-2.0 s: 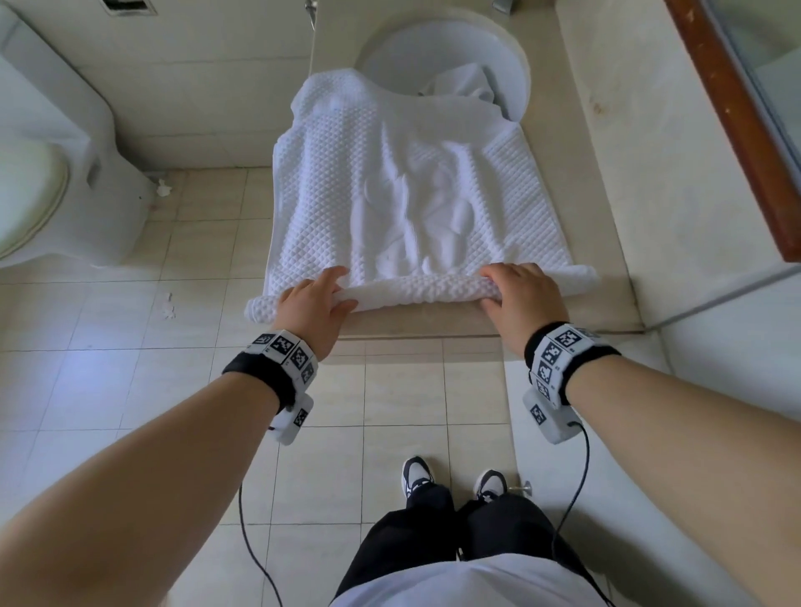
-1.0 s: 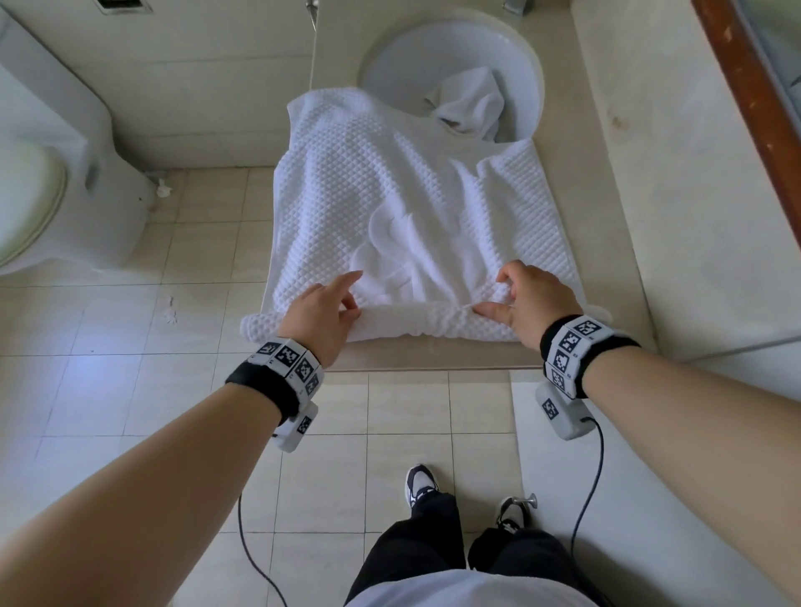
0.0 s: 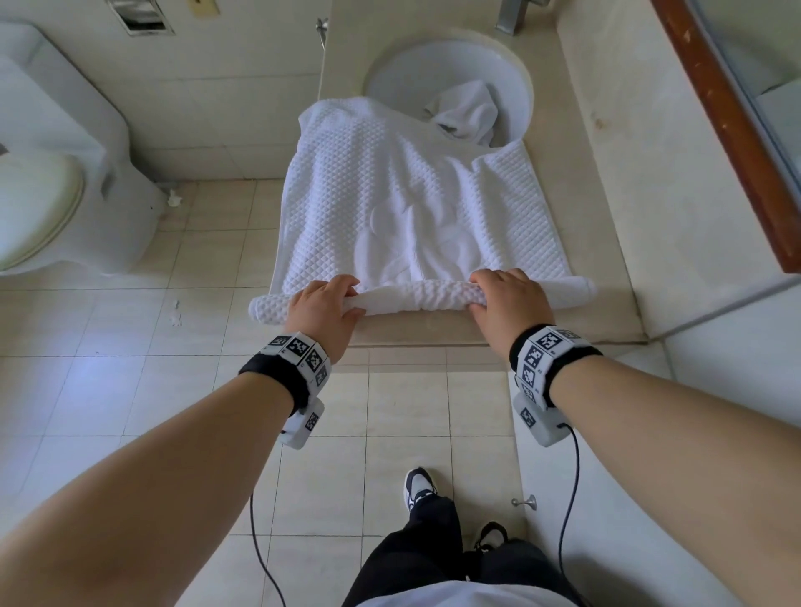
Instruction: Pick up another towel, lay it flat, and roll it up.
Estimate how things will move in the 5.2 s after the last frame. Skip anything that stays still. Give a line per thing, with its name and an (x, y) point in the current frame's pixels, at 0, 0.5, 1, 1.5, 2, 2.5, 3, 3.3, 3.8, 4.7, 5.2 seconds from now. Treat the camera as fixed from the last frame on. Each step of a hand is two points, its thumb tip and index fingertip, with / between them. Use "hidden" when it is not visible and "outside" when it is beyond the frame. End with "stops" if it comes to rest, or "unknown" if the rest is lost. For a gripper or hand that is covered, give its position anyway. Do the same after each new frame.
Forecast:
white textured towel: (416, 219) (411, 230) (412, 221) (418, 220) (415, 218) (420, 234) (419, 225) (419, 223) (421, 222) (420, 225) (424, 235)
left hand: (359, 304)/(355, 282) (358, 307)/(359, 277) (363, 281)/(365, 249) (378, 305)/(364, 271) (366, 306)/(360, 278) (366, 310)/(363, 289) (370, 287)/(369, 272) (383, 277)/(369, 257) (394, 271)/(393, 252) (385, 298)/(389, 271) (390, 296)/(396, 273)
right hand: (472, 302)/(474, 284) (472, 308)/(482, 295) (461, 285)/(472, 251) (466, 283)/(454, 274) (467, 301)/(463, 277) (469, 315)/(475, 292) (466, 294)/(479, 268) (459, 274)/(481, 253) (459, 273)/(482, 253) (472, 303)/(468, 274) (470, 303)/(477, 275)

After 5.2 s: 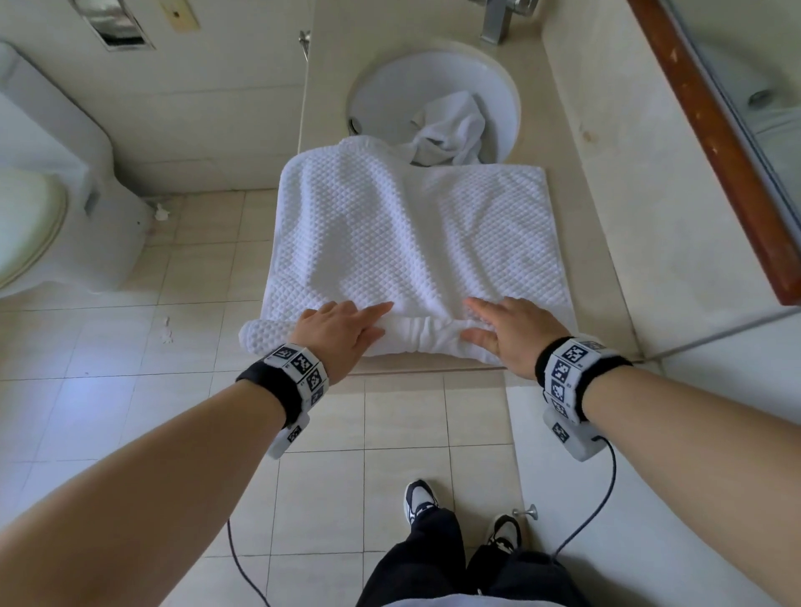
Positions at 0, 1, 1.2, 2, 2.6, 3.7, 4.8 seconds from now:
white textured towel: (413, 260) (417, 254) (419, 255) (417, 246) (414, 232) (428, 264) (429, 258)
left hand: (380, 325)/(386, 299) (369, 340)/(372, 313) (363, 338)/(367, 311) (385, 307)/(374, 266) (381, 270)/(378, 239) (390, 303)/(387, 271) (389, 270)/(378, 244)
right hand: (462, 330)/(469, 297) (460, 342)/(459, 305) (458, 340)/(462, 303) (448, 288)/(457, 255) (435, 298)/(462, 268) (444, 310)/(460, 278) (441, 318)/(460, 282)

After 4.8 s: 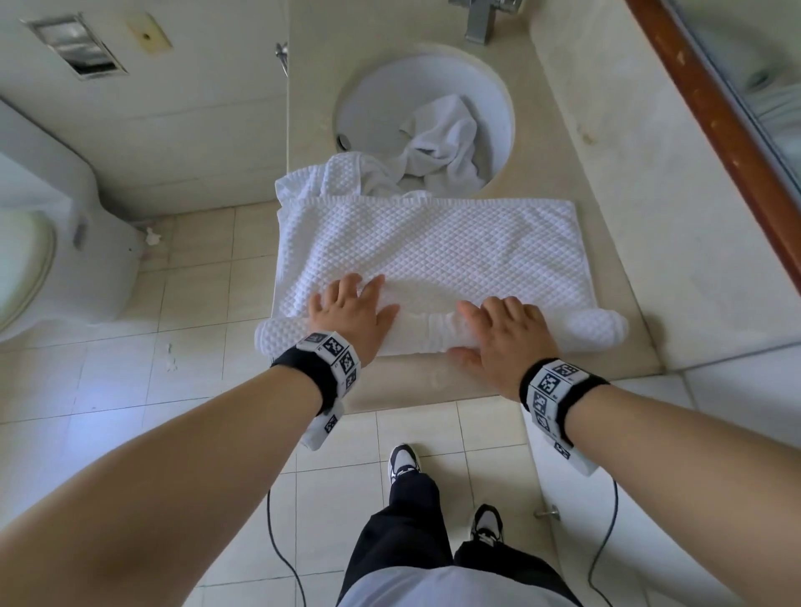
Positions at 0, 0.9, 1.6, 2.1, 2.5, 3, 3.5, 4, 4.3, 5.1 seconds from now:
white textured towel: (434, 285) (436, 300) (438, 308) (438, 304) (440, 304) (441, 331) (439, 329) (438, 323) (439, 325) (445, 357)
left hand: (395, 303)/(380, 274) (405, 356)/(399, 307) (407, 338)/(404, 299) (407, 321)/(402, 291) (414, 384)/(402, 325) (411, 368)/(405, 321) (415, 342)/(410, 301) (413, 328)/(410, 297) (419, 369)/(408, 316) (420, 389)/(409, 336)
right hand: (452, 349)/(469, 307) (452, 355)/(463, 303) (454, 337)/(461, 296) (455, 365)/(464, 318) (452, 356)/(460, 301) (451, 359)/(456, 311) (452, 333)/(454, 292) (460, 372)/(470, 322) (453, 364)/(466, 312) (457, 377)/(458, 327)

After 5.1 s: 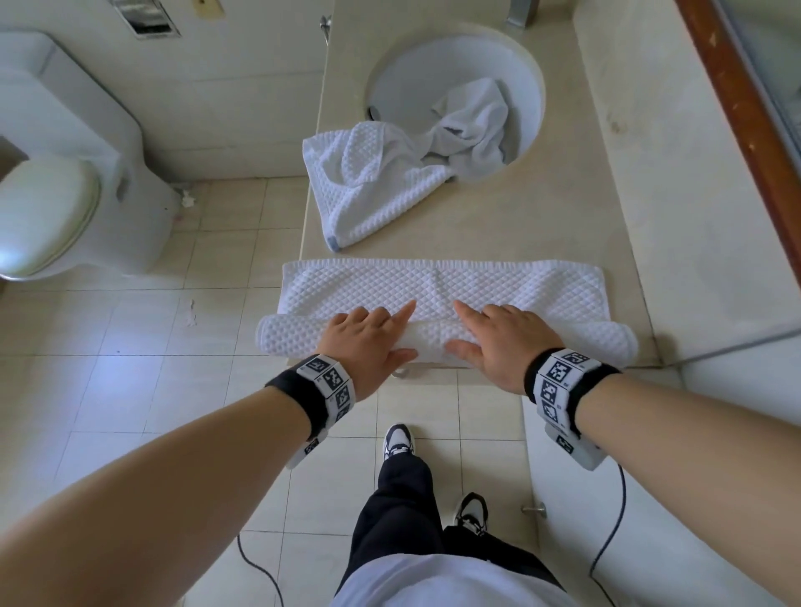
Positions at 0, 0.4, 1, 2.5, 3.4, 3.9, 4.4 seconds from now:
left hand: (414, 347)/(410, 298) (417, 318)/(415, 278) (418, 295)/(418, 266) (421, 293)/(420, 266) (420, 340)/(414, 286) (419, 351)/(418, 300) (430, 320)/(419, 275)
right hand: (450, 339)/(459, 296) (450, 314)/(453, 272) (448, 342)/(468, 292) (448, 298)/(465, 276) (446, 331)/(457, 282) (449, 344)/(465, 293) (448, 312)/(471, 272)

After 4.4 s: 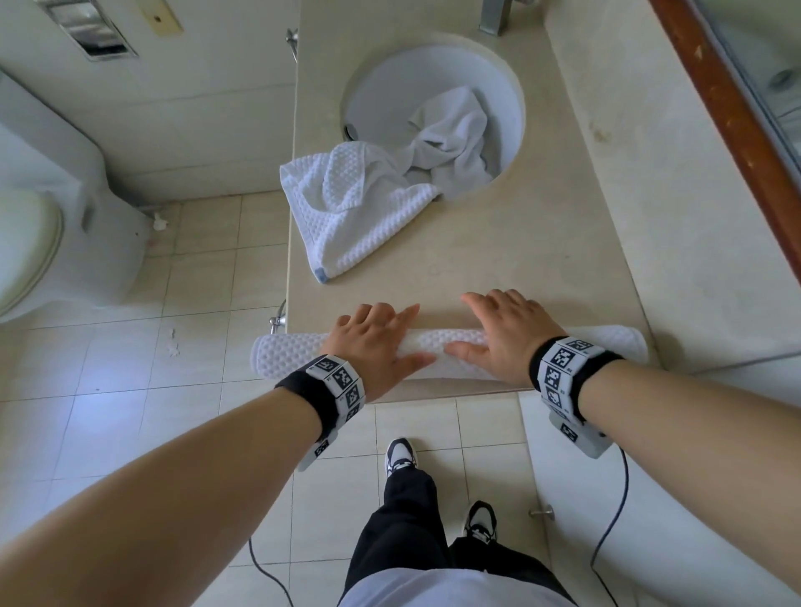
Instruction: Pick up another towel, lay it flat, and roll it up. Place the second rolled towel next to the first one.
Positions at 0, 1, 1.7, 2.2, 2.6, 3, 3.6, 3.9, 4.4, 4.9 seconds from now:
white textured towel: (446, 352) (436, 355) (435, 340) (424, 335) (377, 335) (226, 258) (183, 56) outside outside outside
left hand: (431, 352)/(415, 302) (403, 378)/(405, 311) (400, 358)/(390, 311) (389, 367)/(373, 296) (331, 364)/(320, 304) (164, 275)/(170, 212) (124, 68)/(118, 5) (194, 4)/outside outside outside
right hand: (449, 342)/(468, 295) (495, 391)/(496, 313) (486, 359)/(485, 310) (481, 368)/(488, 305) (425, 360)/(442, 313) (249, 281)/(277, 223) (206, 63)/(224, 5) outside outside outside

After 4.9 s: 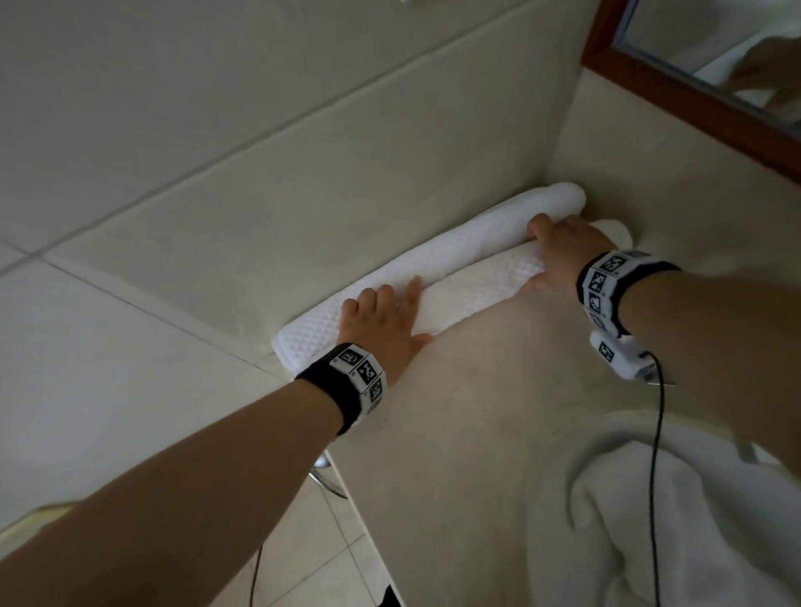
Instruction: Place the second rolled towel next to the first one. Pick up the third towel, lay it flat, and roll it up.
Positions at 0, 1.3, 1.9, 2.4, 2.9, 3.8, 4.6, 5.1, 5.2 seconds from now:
white textured towel: (463, 292) (493, 359) stops
white textured towel: (657, 532) (657, 532) (609, 539) (618, 532) (615, 542) (625, 528) (625, 529) (603, 583) (608, 585)
left hand: (430, 330)/(412, 272) outside outside outside outside unknown
right hand: (526, 284)/(539, 242) outside outside outside outside unknown

